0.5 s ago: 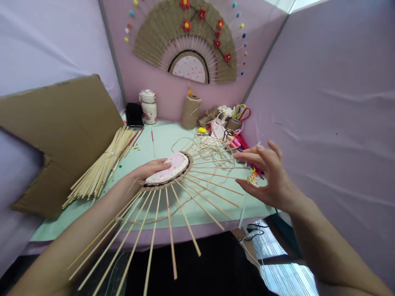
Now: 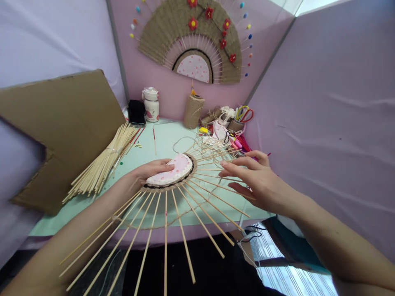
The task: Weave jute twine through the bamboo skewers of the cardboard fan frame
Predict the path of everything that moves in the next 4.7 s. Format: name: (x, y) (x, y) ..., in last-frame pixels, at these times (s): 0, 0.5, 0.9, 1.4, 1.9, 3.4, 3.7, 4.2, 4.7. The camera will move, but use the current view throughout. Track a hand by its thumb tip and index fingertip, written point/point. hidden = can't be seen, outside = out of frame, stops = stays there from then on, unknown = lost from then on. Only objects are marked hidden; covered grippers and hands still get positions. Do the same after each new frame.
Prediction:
cardboard fan frame with bamboo skewers: (173, 183) (174, 184) (173, 185) (174, 185) (173, 185) (178, 173) (178, 170) (170, 167) (163, 166)
colorful patterned hot glue gun: (257, 182) (257, 182) (257, 182) (257, 182) (257, 182) (257, 182) (257, 186) (278, 166) (222, 146)
jute twine strand: (217, 185) (218, 186) (217, 188) (218, 189) (218, 187) (225, 154) (225, 154) (225, 154) hidden
left hand: (177, 169)/(179, 167) (177, 171)/(180, 167) (177, 171)/(180, 169) (177, 171)/(180, 169) (175, 171)/(179, 165) (179, 161)/(182, 155) (179, 155)/(188, 161) (181, 162)/(190, 164) (183, 164)/(192, 169)
right hand: (233, 180)/(222, 163) (234, 180)/(220, 165) (234, 181)/(218, 166) (235, 182)/(220, 168) (235, 180)/(222, 168) (256, 192)/(261, 183) (254, 195)/(255, 185) (261, 175)/(249, 173) (209, 151)/(204, 155)

